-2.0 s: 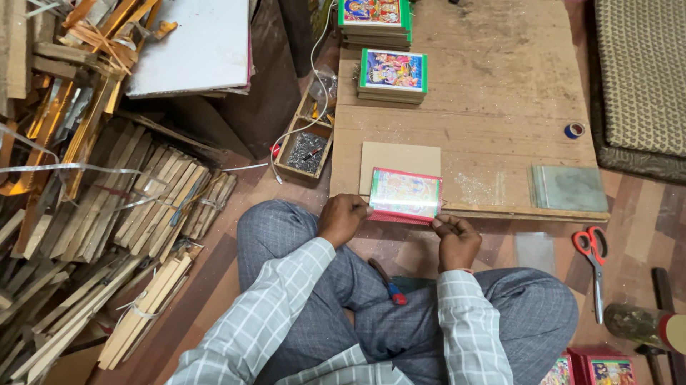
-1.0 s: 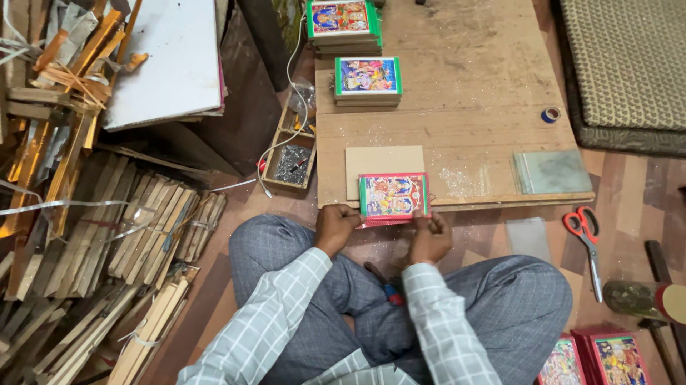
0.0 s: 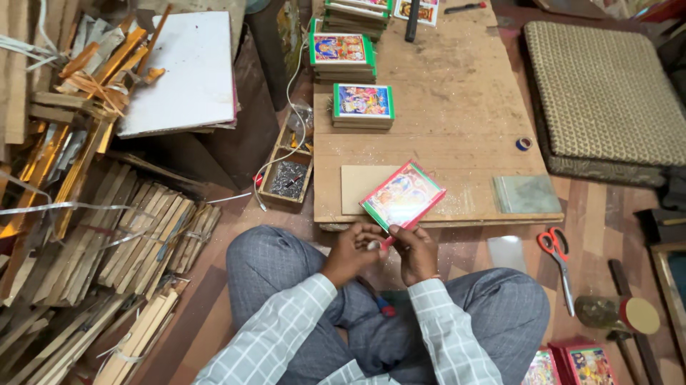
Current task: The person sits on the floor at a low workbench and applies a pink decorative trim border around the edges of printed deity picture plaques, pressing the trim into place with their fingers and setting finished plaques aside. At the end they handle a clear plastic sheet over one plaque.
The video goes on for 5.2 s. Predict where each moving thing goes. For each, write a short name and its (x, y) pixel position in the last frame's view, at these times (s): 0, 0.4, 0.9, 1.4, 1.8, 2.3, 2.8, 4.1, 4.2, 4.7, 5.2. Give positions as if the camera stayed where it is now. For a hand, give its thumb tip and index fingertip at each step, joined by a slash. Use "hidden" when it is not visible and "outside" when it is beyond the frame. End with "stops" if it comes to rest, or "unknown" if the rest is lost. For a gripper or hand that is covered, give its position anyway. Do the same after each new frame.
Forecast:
deity picture plaque with pink-red border: (403, 198) (414, 184) (381, 182) (394, 205) (393, 210) (374, 204) (375, 204) (365, 199) (366, 200) (374, 197) (391, 206)
small roll of pink-red tape: (375, 246) (381, 245) hidden hidden hidden hidden hidden hidden hidden hidden (392, 248)
left hand: (384, 253)/(382, 230) (386, 255)/(375, 222) (367, 228)/(362, 215) (387, 198)/(386, 196) (385, 197)/(380, 201) (359, 181)/(358, 187) (352, 188)/(350, 191) (351, 193)/(349, 187) (352, 194)/(349, 187) (354, 189)/(348, 183) (396, 276)/(394, 252)
right hand: (397, 229)/(399, 224) (404, 225)/(405, 214) (408, 209)/(411, 202) (407, 209)/(404, 203) (406, 204)/(407, 206) (404, 199)/(405, 206) (404, 197)/(407, 206) (387, 203)/(381, 194) (395, 202)/(388, 195) (408, 198)/(400, 193) (410, 228)/(405, 227)

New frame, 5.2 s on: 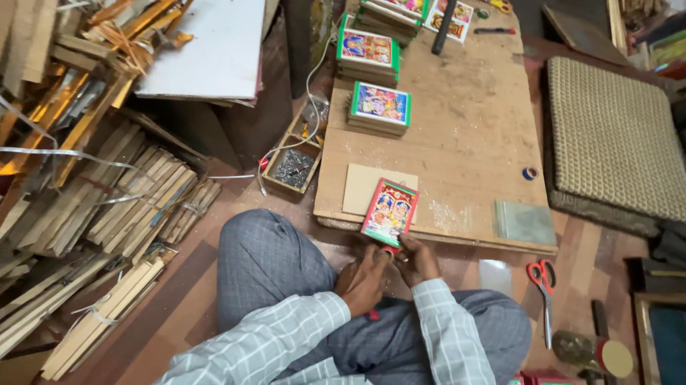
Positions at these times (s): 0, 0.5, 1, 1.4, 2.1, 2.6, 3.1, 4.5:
small roll of pink-red tape: (385, 255) (384, 260) (349, 237) (348, 238) hidden hidden hidden hidden
utility knife with blue and red handle: (372, 313) (372, 313) (372, 313) (372, 313) (372, 313) (372, 313) (372, 313) (394, 298)
left hand: (384, 283)/(386, 259) (385, 273)/(380, 267) (356, 243)/(343, 241) (358, 242)/(355, 234) (361, 236)/(356, 236) (360, 236)/(354, 236) (359, 241)/(355, 246) (369, 238)/(370, 241)
right hand: (405, 238)/(400, 236) (396, 235)/(393, 238) (396, 235)/(393, 241) (400, 254)/(405, 241) (397, 251)/(400, 248) (397, 250)/(401, 246) (393, 241)/(404, 236) (401, 286)/(392, 281)

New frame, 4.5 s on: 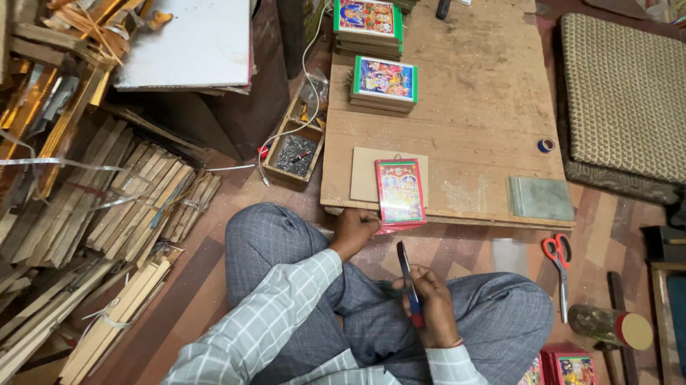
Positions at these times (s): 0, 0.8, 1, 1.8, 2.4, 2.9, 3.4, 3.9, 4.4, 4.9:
deity picture plaque with pink-red border: (400, 194) (400, 194) (400, 194) (400, 194) (398, 189) (409, 186) (414, 197) (402, 182) (400, 189) (404, 193)
small roll of pink-red tape: hidden hidden hidden (353, 194) (337, 168) stops
utility knife with blue and red handle: (411, 287) (397, 262) (396, 261) (373, 279) (384, 285) stops
left hand: (379, 223)/(380, 226) (378, 225)/(379, 226) (378, 225)/(381, 226) (356, 197)/(354, 176) (348, 170)/(334, 149) (361, 179)/(359, 164) (387, 196)/(379, 177) (392, 173)/(389, 164) (392, 181)/(391, 180) (395, 177)/(392, 184)
right hand: (416, 272)/(406, 267) (396, 271)/(401, 253) (394, 269)/(399, 252) (380, 281)/(384, 270) (380, 224)/(407, 212) (411, 208)/(414, 209) (436, 225)/(444, 219) (419, 190)/(424, 179) (426, 183)/(421, 182) (427, 184)/(424, 179)

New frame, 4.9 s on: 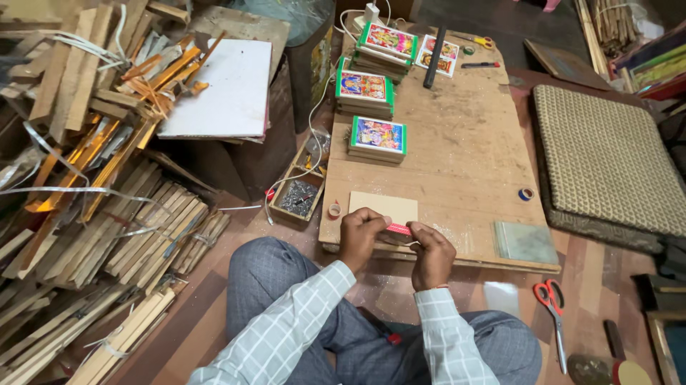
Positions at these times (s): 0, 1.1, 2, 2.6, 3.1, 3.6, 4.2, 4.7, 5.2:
deity picture plaque with pink-red border: (397, 235) (396, 229) (392, 224) (398, 257) (392, 241) (395, 262) (393, 279) (384, 267) (391, 256)
left hand: (387, 219)/(384, 226) (387, 224)/(386, 218) (389, 218)/(387, 211) (390, 209)/(391, 218) (369, 211)/(390, 208) (358, 216)/(408, 225) (376, 234)/(394, 243) (363, 213)/(381, 220) (365, 208)/(402, 220)
right hand: (416, 227)/(414, 222) (400, 229)/(417, 213) (427, 216)/(417, 210) (433, 242)/(417, 241) (400, 279)/(409, 271) (431, 260)/(446, 243) (426, 236)/(416, 234) (412, 299)/(400, 290) (412, 295)/(408, 282)

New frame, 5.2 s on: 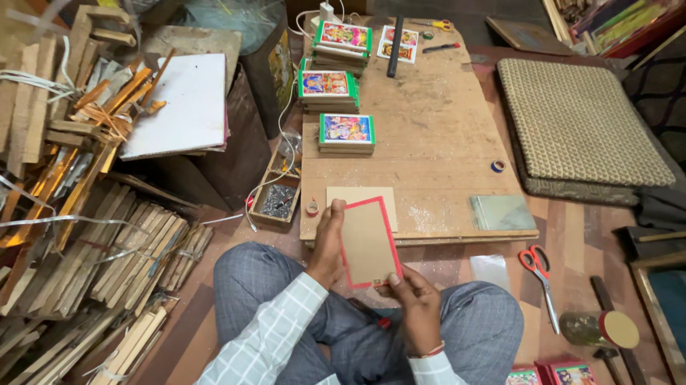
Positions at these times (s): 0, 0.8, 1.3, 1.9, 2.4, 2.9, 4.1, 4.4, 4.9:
deity picture plaque with pink-red border: (369, 243) (391, 275) (386, 290) (364, 287) (378, 263) (467, 342) outside outside hidden
left hand: (333, 199)/(369, 205) (366, 268)/(382, 258) (366, 246)/(409, 266) (356, 253)/(381, 245) (349, 222)/(401, 234) (432, 278)/(465, 316) (498, 382)/(504, 363) (498, 383)/(507, 366) (492, 348)/(499, 339)
right hand: (393, 277)/(389, 265) (422, 256)/(411, 244) (416, 249)/(410, 238) (377, 231)/(406, 208) (409, 294)/(425, 274) (513, 353)/(508, 345) outside outside (535, 286)/(550, 275)

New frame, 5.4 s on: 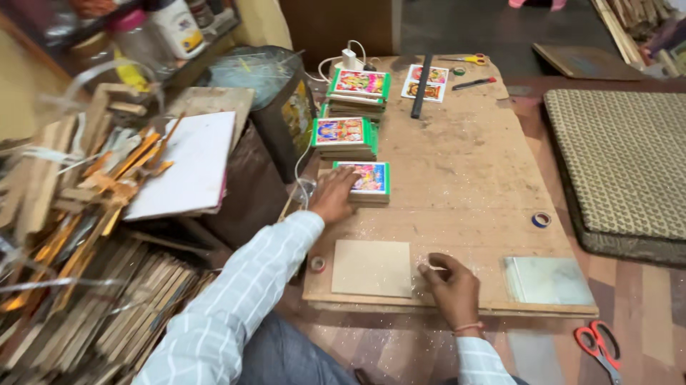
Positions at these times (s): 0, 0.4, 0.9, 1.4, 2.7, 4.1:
blue deity picture plaque with green edges: (362, 178) (367, 179) (384, 294) (376, 295) (364, 289) (364, 289)
clear plastic sheet: (550, 280) (550, 280) (550, 280) (550, 280) (543, 278) (358, 338)
left hand: (353, 209)/(358, 175) (364, 199)/(372, 167) (382, 318)/(395, 274) (372, 316)/(367, 295) (371, 307)/(369, 296) (328, 272)/(392, 264)
right hand: (424, 268)/(432, 259) (453, 261)/(459, 256) (533, 276)/(555, 296) (543, 298)/(545, 320) (496, 270)/(500, 272) outside/(493, 351)

